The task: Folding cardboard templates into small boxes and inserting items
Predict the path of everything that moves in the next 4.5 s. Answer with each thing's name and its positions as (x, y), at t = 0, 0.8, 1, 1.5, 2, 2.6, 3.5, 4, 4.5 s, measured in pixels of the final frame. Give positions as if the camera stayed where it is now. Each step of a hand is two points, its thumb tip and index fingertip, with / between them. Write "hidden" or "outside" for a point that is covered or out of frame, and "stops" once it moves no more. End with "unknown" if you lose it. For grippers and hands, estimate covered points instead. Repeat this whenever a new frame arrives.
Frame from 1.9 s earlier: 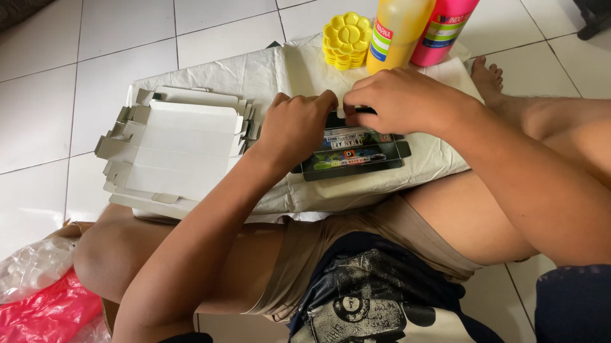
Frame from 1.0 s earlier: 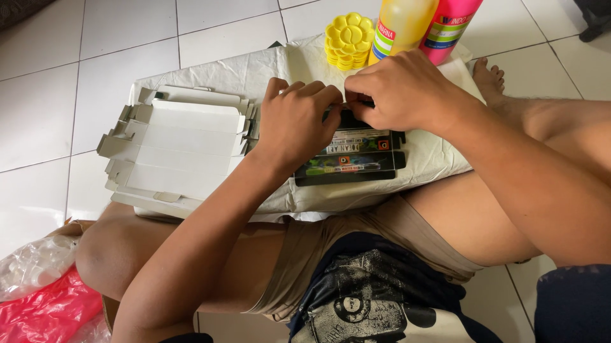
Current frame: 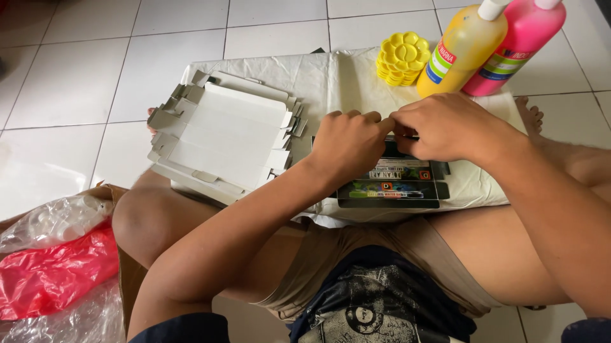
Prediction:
left hand: (374, 135)/(380, 131) (383, 135)/(384, 129) (385, 138)/(385, 131) (385, 131)/(381, 131) (380, 135)/(379, 137) (377, 131)/(375, 135) (385, 131)/(380, 132) (384, 132)/(380, 132) (359, 123)/(369, 123)
right hand: (419, 148)/(417, 137) (419, 143)/(414, 136) (421, 141)/(408, 136) (420, 140)/(410, 133) (423, 144)/(407, 136) (417, 143)/(408, 137) (415, 146)/(412, 139) (418, 144)/(409, 136) (408, 133)/(411, 125)

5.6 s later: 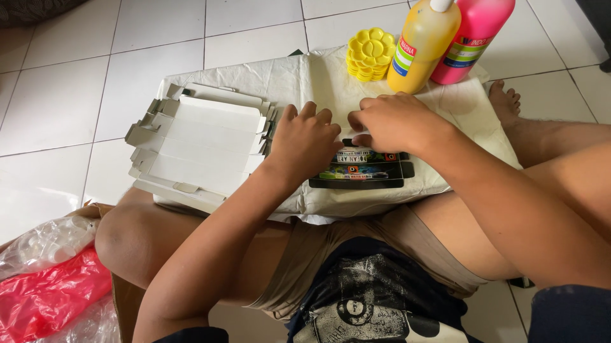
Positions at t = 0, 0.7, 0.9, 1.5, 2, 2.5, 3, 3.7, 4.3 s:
black printed cardboard box template with white inside: (357, 159) (359, 161) (359, 161) (366, 157) (356, 149) (359, 146) (360, 145) (367, 129) (370, 129)
left hand: (338, 144)/(332, 134) (352, 150)/(338, 131) (350, 153)/(340, 129) (357, 147)/(351, 115) (326, 128)/(330, 133) (337, 161)/(341, 133) (343, 135)/(342, 134) (375, 176)/(368, 155) (382, 193)/(369, 152)
right hand: (359, 141)/(366, 128) (377, 153)/(369, 130) (375, 148)/(370, 132) (383, 132)/(377, 120) (383, 143)/(379, 130) (379, 162)/(375, 139) (379, 158)/(365, 124) (388, 121)/(384, 105) (404, 127)/(408, 127)

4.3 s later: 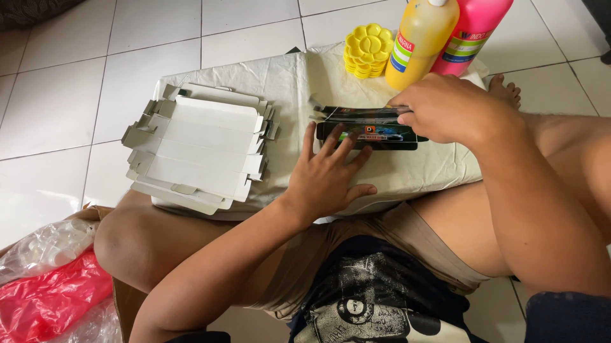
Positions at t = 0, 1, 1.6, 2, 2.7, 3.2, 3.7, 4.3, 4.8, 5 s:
black printed cardboard box template with white inside: (367, 127) (367, 148) (366, 105) (339, 116) (348, 107) (384, 159) (380, 152) (380, 161) stops
left hand: (380, 192)/(366, 150) (359, 165)/(352, 163) (353, 115)/(342, 92) (350, 106)/(329, 82) (318, 104)/(311, 82) (341, 124)/(333, 83) (322, 124)/(335, 118) (334, 137)/(345, 127) (332, 128)/(343, 119) (329, 127)/(344, 128)
right hand: (401, 124)/(405, 124) (389, 162)/(386, 141) (400, 106)/(401, 103) (357, 172)/(339, 113) (381, 81)/(383, 57) (366, 123)/(353, 116) (393, 111)/(389, 113) (388, 128)/(379, 125) (399, 121)/(386, 110) (404, 120)/(387, 117)

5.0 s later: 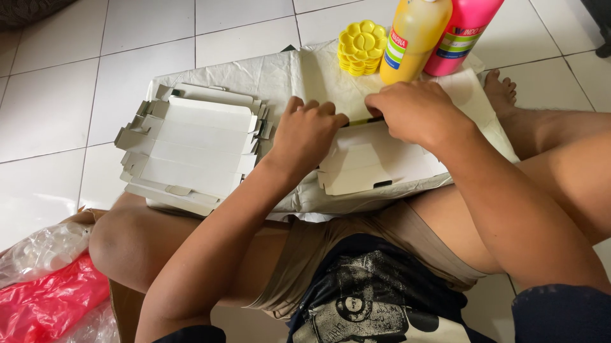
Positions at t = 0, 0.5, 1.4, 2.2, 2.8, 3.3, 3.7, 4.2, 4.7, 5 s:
black printed cardboard box template with white inside: (374, 154) (375, 156) (378, 163) (374, 161) (375, 159) (375, 159) (374, 154) (373, 157) (371, 144) (374, 141)
left hand: (323, 124)/(338, 126) (321, 136)/(335, 135) (348, 164)/(359, 139) (343, 152)/(342, 144) (338, 143)/(345, 137) (341, 146)/(343, 146) (336, 147)/(342, 133) (341, 150)/(344, 126) (330, 131)/(338, 119) (323, 124)/(336, 118)
right hand: (398, 117)/(381, 113) (406, 114)/(392, 120) (399, 156)/(382, 141) (388, 149)/(381, 136) (396, 146)/(382, 126) (392, 138)/(386, 139) (394, 134)/(384, 124) (390, 144)/(382, 129) (400, 120)/(386, 111) (409, 115)/(395, 107)

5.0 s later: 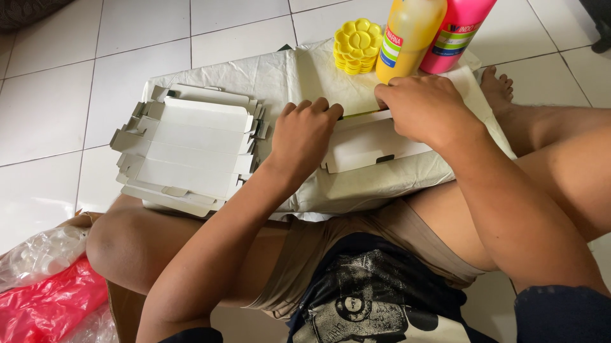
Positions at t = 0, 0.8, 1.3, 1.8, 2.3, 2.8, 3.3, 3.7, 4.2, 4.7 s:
black printed cardboard box template with white inside: (370, 139) (370, 141) (370, 143) (374, 143) (374, 140) (373, 138) (378, 135) (372, 137) (373, 126) (371, 128)
left hand: (319, 123)/(333, 117) (327, 130)/(334, 133) (346, 156)/(344, 142) (353, 154)/(359, 132) (353, 150)/(359, 130) (353, 140)/(357, 117) (354, 142)/(354, 116) (350, 137)/(352, 123) (378, 154)/(377, 148) (383, 184)/(375, 139)
right hand: (406, 112)/(391, 105) (411, 118)/(395, 116) (401, 143)/(393, 136) (398, 143)/(384, 135) (398, 142)/(390, 135) (391, 139)/(383, 120) (420, 137)/(404, 111) (394, 150)/(383, 122) (401, 117)/(386, 112) (420, 125)/(382, 113)

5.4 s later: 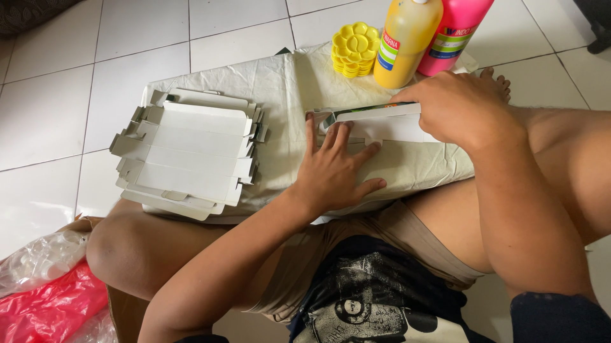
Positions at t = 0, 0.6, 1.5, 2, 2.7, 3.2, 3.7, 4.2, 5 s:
black printed cardboard box template with white inside: (376, 125) (364, 130) (372, 132) (372, 125) (369, 123) (372, 124) (379, 124) (374, 126) (349, 122)
left hand: (386, 183)/(379, 143) (369, 202)/(366, 158) (351, 128)/(354, 114) (358, 139)/(360, 96) (377, 143)/(362, 101) (361, 143)/(357, 102) (358, 141)/(346, 99) (360, 135)/(358, 54) (327, 90)/(323, 79)
right hand: (441, 112)/(390, 104) (397, 149)/(390, 133) (399, 136)/(392, 127) (387, 138)/(393, 115) (387, 135)/(385, 108) (393, 136)/(390, 106) (421, 144)/(403, 101) (377, 128)/(376, 109) (378, 77)/(388, 57)

